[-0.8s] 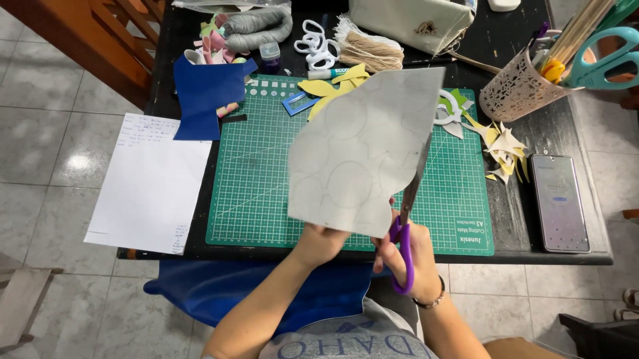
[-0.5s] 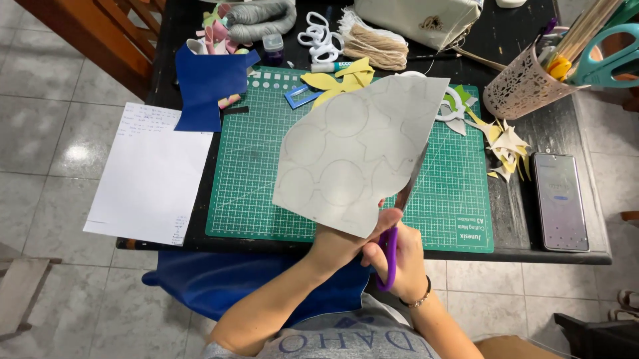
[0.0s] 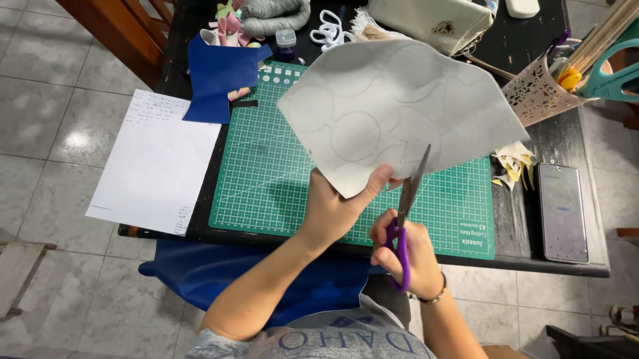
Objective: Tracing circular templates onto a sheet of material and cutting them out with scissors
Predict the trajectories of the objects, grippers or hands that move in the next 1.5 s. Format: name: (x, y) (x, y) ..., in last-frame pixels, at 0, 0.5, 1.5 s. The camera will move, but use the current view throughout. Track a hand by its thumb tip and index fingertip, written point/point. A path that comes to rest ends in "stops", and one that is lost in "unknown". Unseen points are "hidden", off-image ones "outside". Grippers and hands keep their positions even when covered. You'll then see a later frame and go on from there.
left hand: (389, 174)/(383, 161) (394, 175)/(343, 188) (385, 186)/(373, 192)
right hand: (377, 250)/(383, 246) (389, 268)/(391, 248) (394, 266)/(404, 257)

